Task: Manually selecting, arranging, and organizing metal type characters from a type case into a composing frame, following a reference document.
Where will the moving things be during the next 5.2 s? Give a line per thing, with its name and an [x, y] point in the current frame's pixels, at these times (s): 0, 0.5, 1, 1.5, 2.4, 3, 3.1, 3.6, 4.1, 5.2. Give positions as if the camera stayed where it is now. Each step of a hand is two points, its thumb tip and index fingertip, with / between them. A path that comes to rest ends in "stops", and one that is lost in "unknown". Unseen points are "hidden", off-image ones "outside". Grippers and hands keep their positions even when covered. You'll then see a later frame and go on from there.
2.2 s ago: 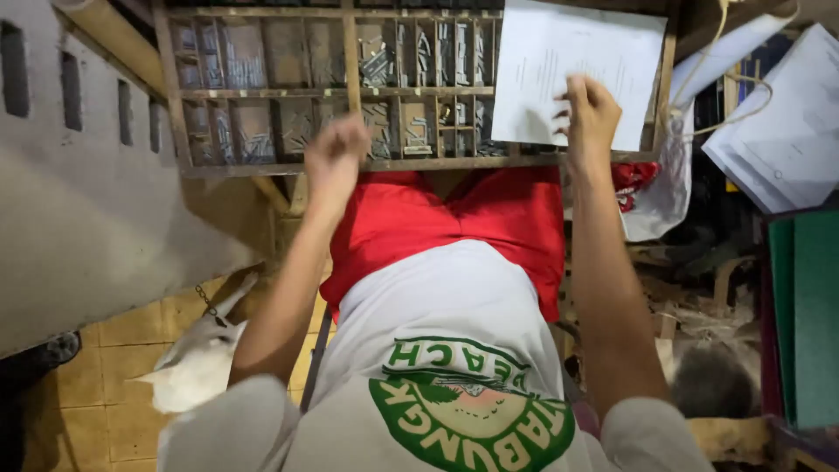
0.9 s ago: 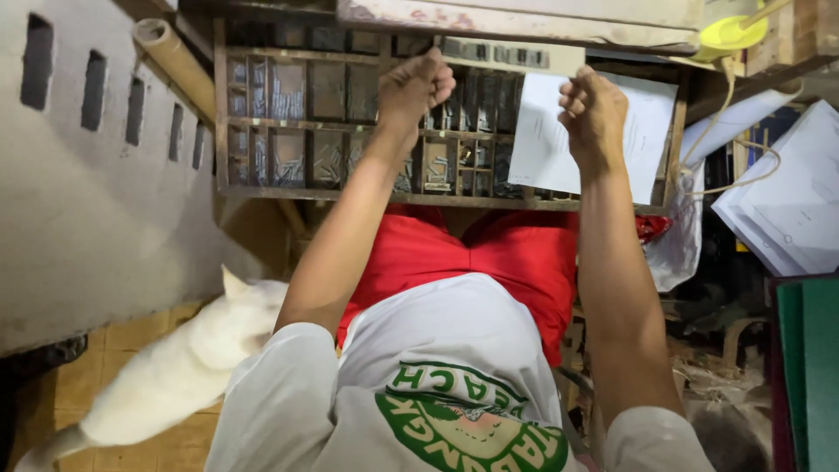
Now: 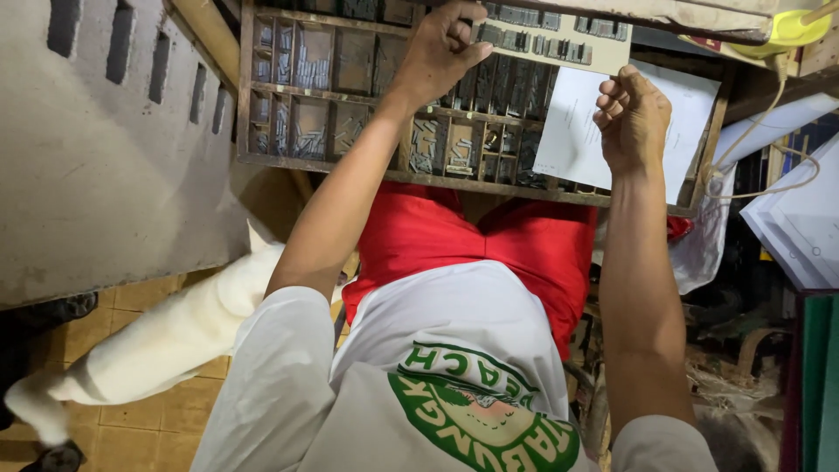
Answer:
cardboard sheet with rows of metal type: [553, 31] [548, 37] [550, 51] [551, 67] [757, 277] [647, 116] [624, 81] outside outside outside
light brown wooden type case: [465, 111] [465, 111] [465, 111] [465, 111] [465, 111] [465, 111] [465, 111] [465, 111] [465, 111] [441, 117]
left hand: [486, 47]/[486, 20] [473, 25]/[475, 20] [474, 70]/[486, 32] [486, 88]/[483, 34] [635, 306]/[678, 221] [485, 202]/[514, 91] [469, 168]/[485, 56] [465, 64]/outside outside outside
right hand: [623, 67]/[619, 71] [618, 69]/[622, 67] [636, 93]/[612, 77] [628, 78]/[628, 55] [803, 438]/outside [808, 190]/[780, 138] [781, 139]/[755, 97] [705, 117]/[769, 38] outside [716, 22]/[702, 17]

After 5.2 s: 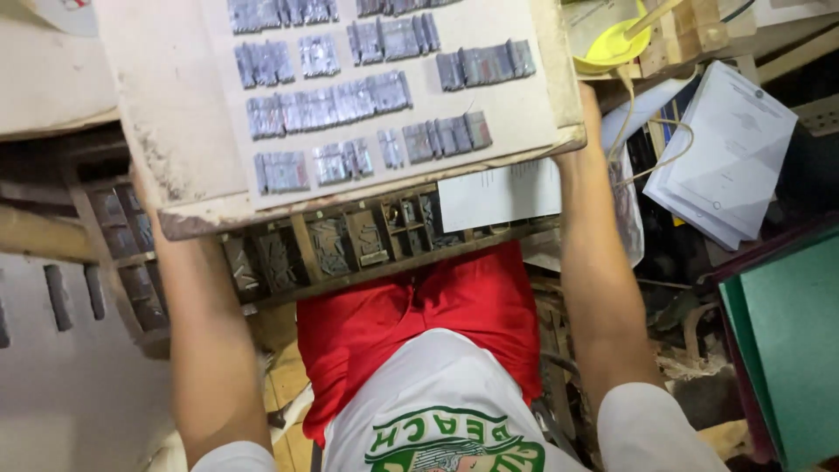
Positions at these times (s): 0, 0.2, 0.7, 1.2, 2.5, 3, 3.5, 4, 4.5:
light brown wooden type case: [341, 243] [346, 241] [354, 231] hidden hidden hidden hidden hidden hidden
yellow gooseneck desk lamp: [611, 39] [611, 39] [611, 39] [611, 39] [615, 196] [732, 32] outside outside outside
left hand: [166, 112]/[164, 119] [190, 121]/[183, 128] [220, 109]/[185, 117] [233, 278]/[228, 276] [391, 336]/[392, 313] [514, 256]/[486, 244] [450, 214]/[434, 190] [448, 225]/[451, 205] [483, 278]/[506, 270]
right hand: [562, 68]/[548, 64] [556, 59]/[537, 62] [547, 64]/[543, 74] [575, 172]/[575, 179] [691, 212]/[678, 211] outside/[832, 49] unknown

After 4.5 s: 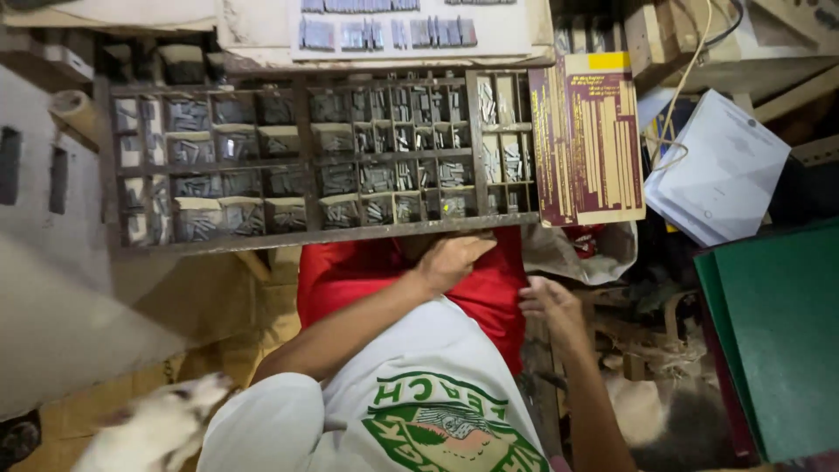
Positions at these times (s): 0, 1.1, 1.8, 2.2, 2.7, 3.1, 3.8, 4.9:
white printed reference sheet: hidden [487, 333] [500, 243] [504, 210] [520, 182] [548, 148] [547, 150] [542, 143]
left hand: [474, 254]/[497, 249] [528, 451]/[573, 463] unknown
right hand: [540, 282]/[532, 278] [615, 263]/[572, 253] [528, 239]/[517, 233] [576, 237]/[571, 237] [580, 221]/[575, 215] [602, 180]/[598, 182] [626, 160]/[631, 154] [529, 211]/[524, 215]

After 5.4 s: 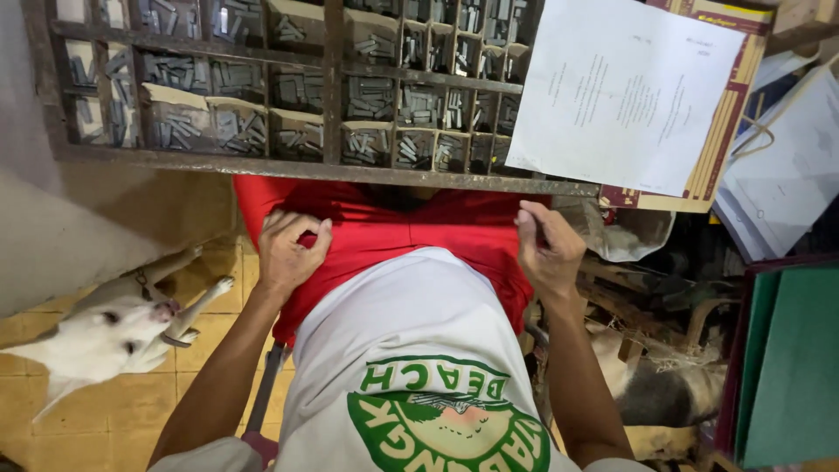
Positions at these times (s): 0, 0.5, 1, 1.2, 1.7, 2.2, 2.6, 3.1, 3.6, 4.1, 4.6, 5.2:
small metal type pieces: hidden hidden hidden hidden [173, 163] [233, 218] [215, 217] [191, 214] [163, 211] [219, 210] [219, 221] [231, 226]
left hand: [328, 221]/[321, 236] [338, 256]/[330, 266] [288, 250]/[283, 260] [261, 250]/[258, 257] [158, 212]/[135, 202] [226, 233]/[205, 221] [236, 244]/[221, 224] [230, 239]/[224, 223] [178, 216]/[138, 197] [205, 228]/[169, 210] [202, 239]/[161, 218] [215, 242]/[191, 225]
right hand: [523, 213]/[520, 205] [393, 183]/[390, 175] [133, 108]/[133, 90] [145, 112]/[144, 85] [189, 153]/[165, 156] [261, 208]/[252, 218] [271, 141]/[264, 135] [219, 128]/[215, 126] [258, 146]/[253, 144] [256, 189]/[250, 181] [253, 205]/[242, 192] [265, 218]/[256, 217]

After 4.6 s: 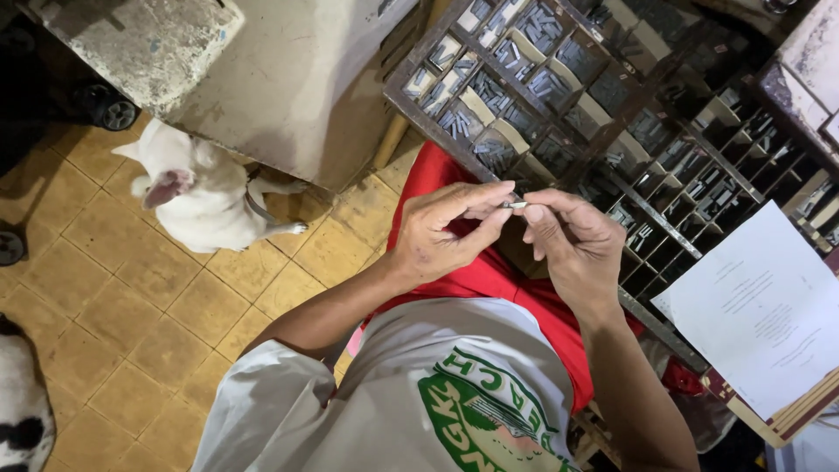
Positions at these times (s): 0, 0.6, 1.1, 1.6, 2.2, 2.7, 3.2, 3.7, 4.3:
small metal type pieces: [515, 206] [513, 213] [516, 219] [517, 228] [517, 232] [525, 231] [524, 237] hidden hidden
left hand: [506, 211]/[513, 184] [504, 217]/[514, 199] [511, 219]/[518, 196] [516, 230]/[523, 203] [516, 225]/[517, 207] [519, 236]/[525, 211] [514, 251]/[522, 215] [512, 253]/[529, 211] [538, 156]/[554, 100]
right hand: [530, 209]/[529, 196] [527, 222]/[514, 217] [529, 230]/[517, 220] [531, 241]/[521, 229] [501, 243]/[515, 226] [508, 242]/[526, 225] [516, 249]/[532, 233] [525, 262]/[525, 246] outside

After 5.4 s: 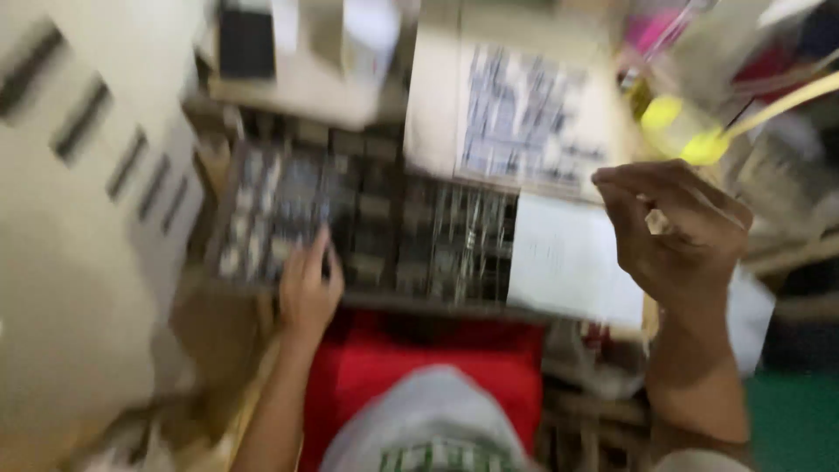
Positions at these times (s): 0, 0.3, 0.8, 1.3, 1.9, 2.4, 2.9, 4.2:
left hand: [327, 249]/[325, 228] [335, 250]/[332, 231] [335, 251]/[337, 236] [336, 254]/[341, 241] [338, 256]/[342, 243] [336, 259]/[340, 244] [340, 260]/[342, 245] [343, 268]/[339, 245]
right hand: [601, 176]/[599, 176] [509, 312]/[501, 304] [527, 301]/[528, 284] [495, 323]/[492, 313] [492, 291]/[492, 289] [481, 317]/[480, 321] [511, 344]/[507, 341] [673, 80]/[678, 68]

